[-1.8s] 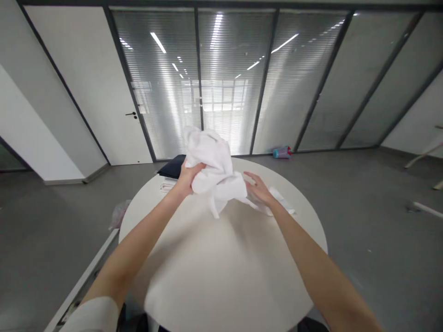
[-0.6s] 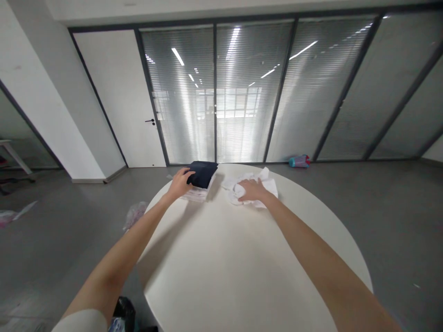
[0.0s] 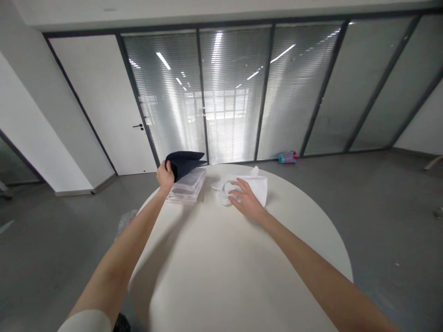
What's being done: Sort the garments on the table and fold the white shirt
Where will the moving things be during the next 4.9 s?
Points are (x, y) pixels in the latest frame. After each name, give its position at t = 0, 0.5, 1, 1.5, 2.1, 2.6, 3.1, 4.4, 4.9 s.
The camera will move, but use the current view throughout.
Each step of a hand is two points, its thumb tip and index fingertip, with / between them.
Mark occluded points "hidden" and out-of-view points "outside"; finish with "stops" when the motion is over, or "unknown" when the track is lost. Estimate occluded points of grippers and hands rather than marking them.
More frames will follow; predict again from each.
navy garment: (184, 163) (239, 175) (234, 192) (240, 196) (228, 209) (220, 200) (226, 213) (214, 217) (229, 231)
left hand: (169, 162)/(171, 163) (225, 201)/(217, 183) (198, 192)/(190, 179) (219, 216)/(220, 197) (220, 214)/(224, 210) (206, 221)/(220, 208) (204, 211)/(205, 198) (189, 159)/(194, 160) (234, 212)/(224, 167)
right hand: (228, 197)/(226, 196) (242, 181)/(240, 179) (273, 177)/(273, 174) (239, 201)/(233, 196) (238, 196)/(235, 188) (240, 157)/(236, 162) (251, 169)/(249, 162) unknown

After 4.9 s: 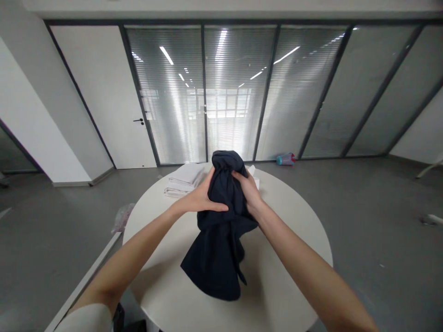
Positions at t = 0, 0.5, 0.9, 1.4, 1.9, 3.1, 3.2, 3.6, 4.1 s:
navy garment: (221, 221) (237, 168) (241, 180) (237, 171) stops
white button-up shirt: (188, 174) (188, 174) (190, 175) (182, 158) (222, 193) (223, 199) (223, 201) (226, 205) (226, 229)
left hand: (226, 204)/(220, 163) (211, 178)/(210, 169) (187, 187)/(188, 175) (172, 160)/(174, 156) (215, 208)/(212, 210) (166, 179)/(164, 171) (170, 180)/(170, 173) (207, 211)/(209, 205) (199, 214)/(199, 209)
right hand: (233, 168)/(231, 164) (242, 174)/(251, 155) (228, 186)/(227, 173) (233, 183)/(234, 174) (228, 185)/(228, 181) (284, 179)/(277, 176) (279, 178)/(271, 175) (229, 213)/(230, 217) (225, 208)/(225, 212)

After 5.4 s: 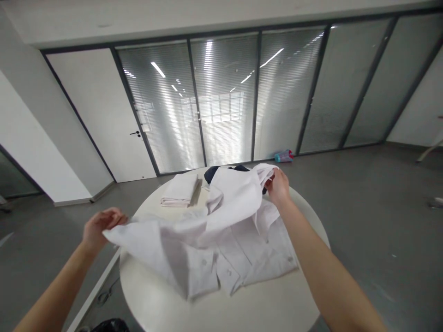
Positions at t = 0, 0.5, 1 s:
left hand: (120, 210)/(124, 217) (214, 249)/(218, 228) (203, 214)/(205, 216)
right hand: (269, 166)/(270, 172) (272, 171)/(269, 180) (265, 183)/(261, 180)

